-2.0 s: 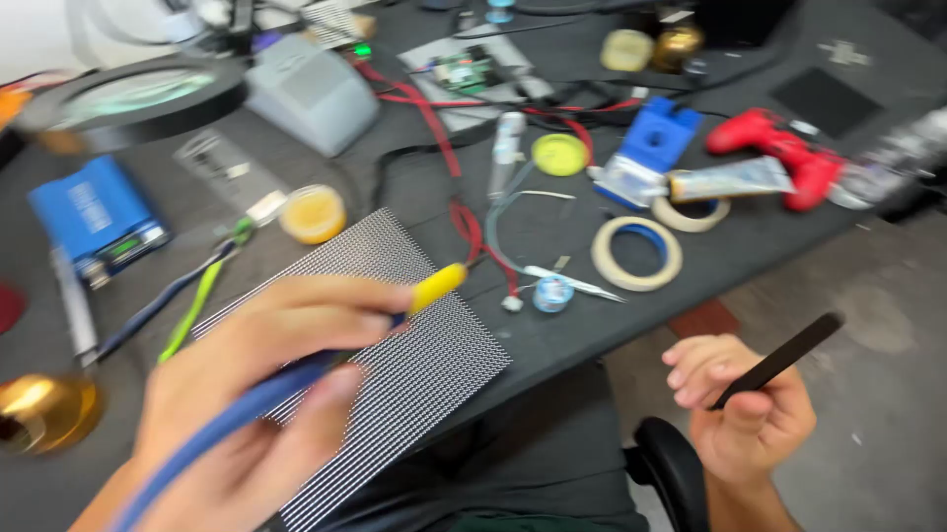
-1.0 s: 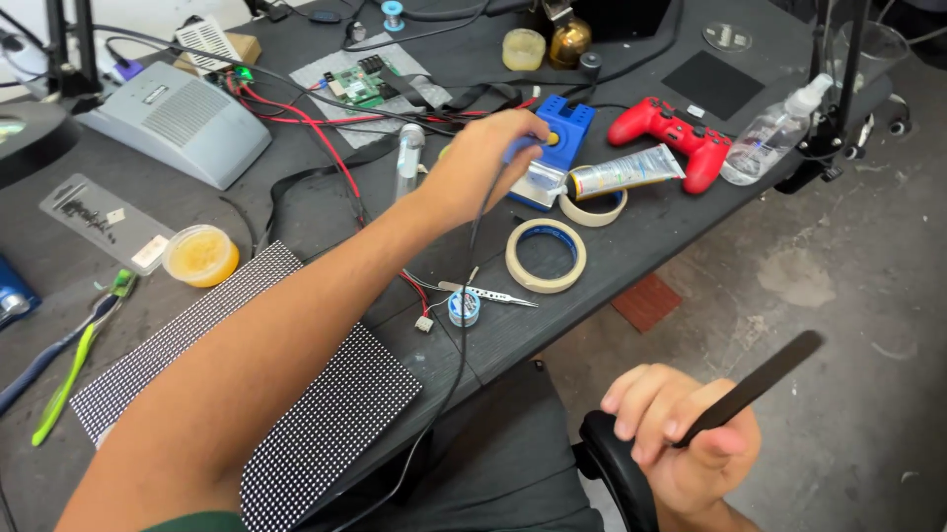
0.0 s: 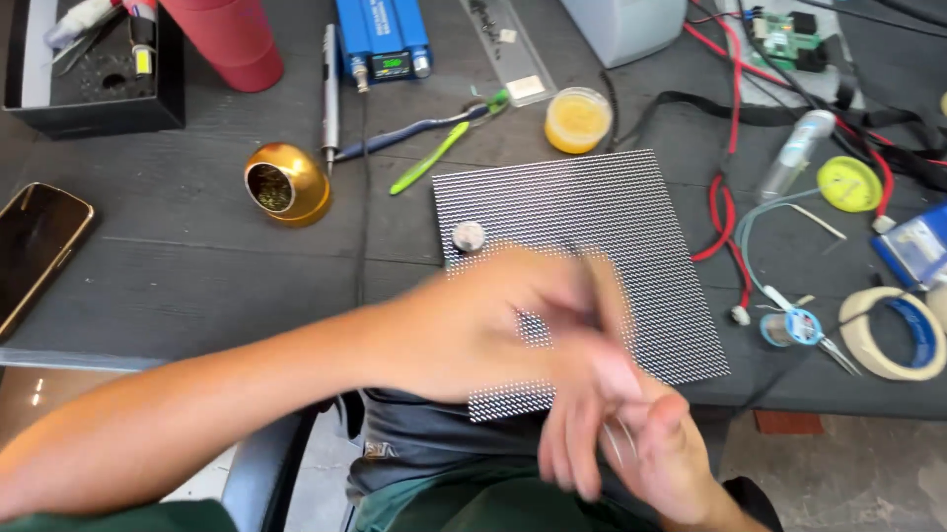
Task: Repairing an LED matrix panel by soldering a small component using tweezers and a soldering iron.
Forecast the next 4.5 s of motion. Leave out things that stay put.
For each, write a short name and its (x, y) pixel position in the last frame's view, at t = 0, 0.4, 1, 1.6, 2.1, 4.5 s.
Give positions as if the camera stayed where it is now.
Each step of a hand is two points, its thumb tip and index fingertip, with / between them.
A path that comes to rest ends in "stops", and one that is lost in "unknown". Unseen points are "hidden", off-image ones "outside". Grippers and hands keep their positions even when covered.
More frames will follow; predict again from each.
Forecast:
black curved tweezers: (592, 318) (389, 200) (390, 216) (395, 221) (384, 204) (371, 214)
small round tip tinner tin: (469, 236) (469, 236) (469, 236) (469, 236) (461, 238) (494, 275)
left hand: (597, 375)/(615, 358) (383, 219)/(406, 225) (373, 207)/(389, 212) (386, 215)/(390, 205) (385, 203)/(384, 190) (22, 249)/outside
right hand: (675, 405)/(579, 467) (427, 413)/(432, 312) (405, 368)/(416, 287) (424, 312)/(423, 283) (421, 251)/(426, 196) unknown

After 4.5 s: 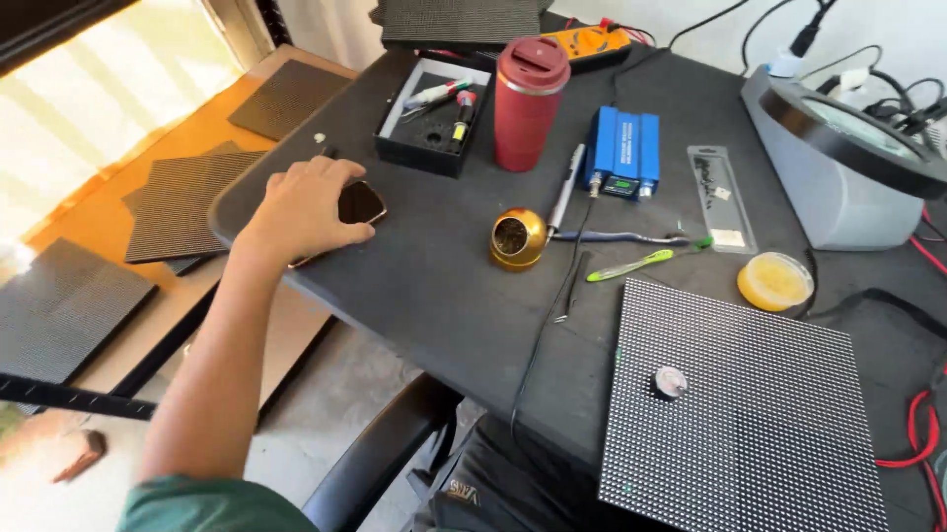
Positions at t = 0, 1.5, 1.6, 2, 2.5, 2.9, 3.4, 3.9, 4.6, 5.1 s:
blue solder wire spool: outside outside outside outside outside outside outside outside outside (823, 524)
left hand: (369, 230)/(363, 176) outside outside unknown

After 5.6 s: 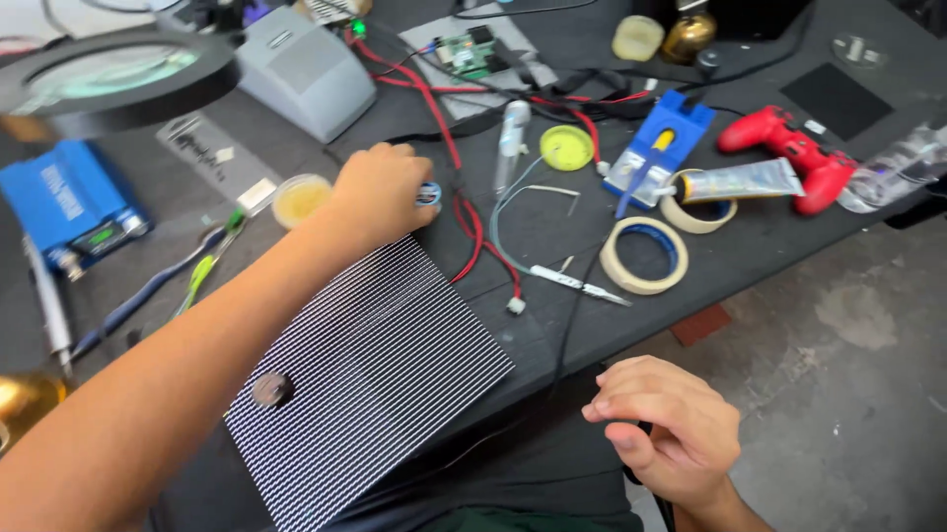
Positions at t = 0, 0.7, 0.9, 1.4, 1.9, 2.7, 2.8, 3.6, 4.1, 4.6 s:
left hand: (431, 210)/(414, 189) (553, 124)/(558, 133) (540, 115)/(553, 133) (561, 124)/(575, 137) (574, 137)/(574, 145) (563, 136)/(566, 139) (558, 138)/(560, 143) (572, 153)/(569, 143) (570, 133)/(565, 126) (572, 139)/(564, 136)
right hand: (617, 433)/(602, 412) (697, 383)/(671, 369) (710, 357)/(684, 350) (710, 339)/(683, 335) (699, 341)/(673, 337) (700, 355)/(674, 349) (700, 355)/(675, 349) (695, 380)/(671, 370) (694, 381)/(673, 375) (685, 384)/(665, 382)

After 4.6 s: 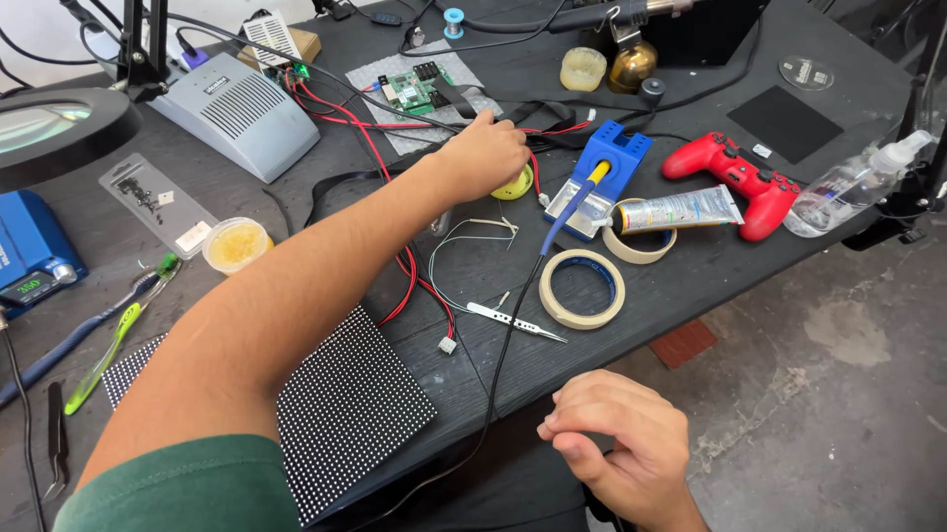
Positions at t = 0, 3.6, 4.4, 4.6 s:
silver perforated tweezers: (516, 322) (148, 407) (180, 459) (181, 458)
left hand: (516, 168)/(508, 165) (99, 405)/(99, 380) (95, 447)/(92, 445) (95, 442)/(99, 444)
right hand: (560, 437)/(553, 432) (170, 438)/(179, 402) (172, 440)/(190, 389) (179, 438)/(191, 390)

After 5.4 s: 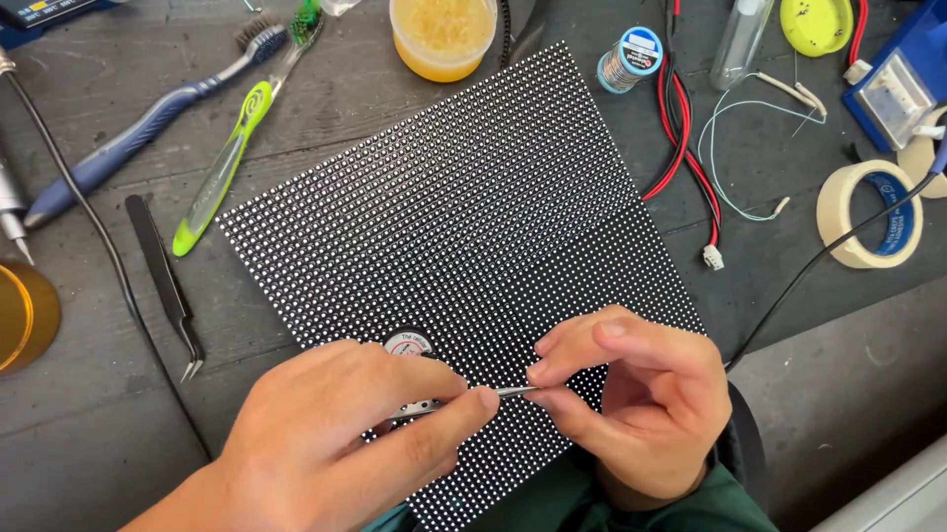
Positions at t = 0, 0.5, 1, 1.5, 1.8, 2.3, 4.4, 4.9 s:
silver perforated tweezers: (451, 402) (447, 403) (450, 401) (490, 398) (490, 397) (491, 399) hidden hidden
left hand: (464, 424)/(485, 403) (454, 416)/(479, 405) (454, 405)/(472, 400) stops
right hand: (537, 392)/(606, 337) (539, 394)/(608, 341) (539, 405)/(610, 341) (534, 405)/(610, 341) (530, 404)/(613, 341) (537, 397)/(611, 339) outside (887, 1)/outside

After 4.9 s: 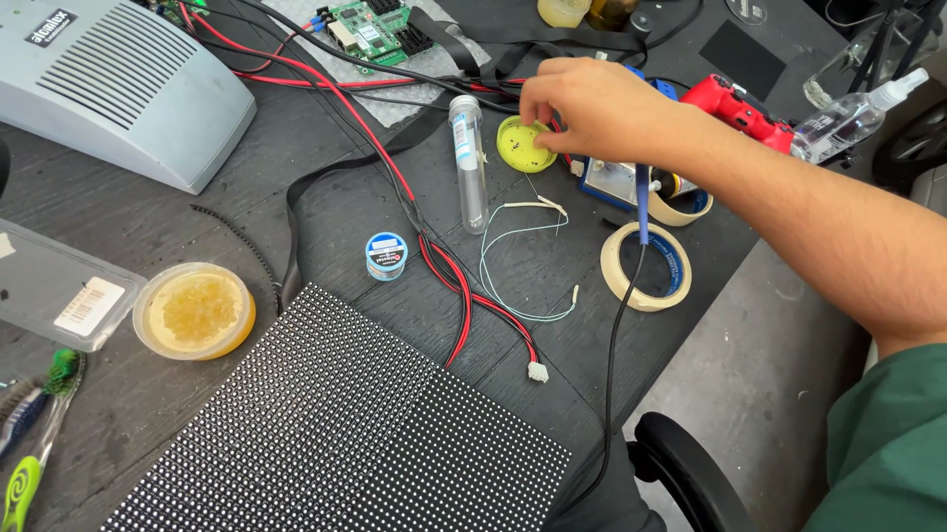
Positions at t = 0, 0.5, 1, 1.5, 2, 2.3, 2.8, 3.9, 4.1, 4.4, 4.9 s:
right hand: (542, 141)/(535, 125) (527, 344)/(526, 348) outside outside outside outside outside outside outside outside outside

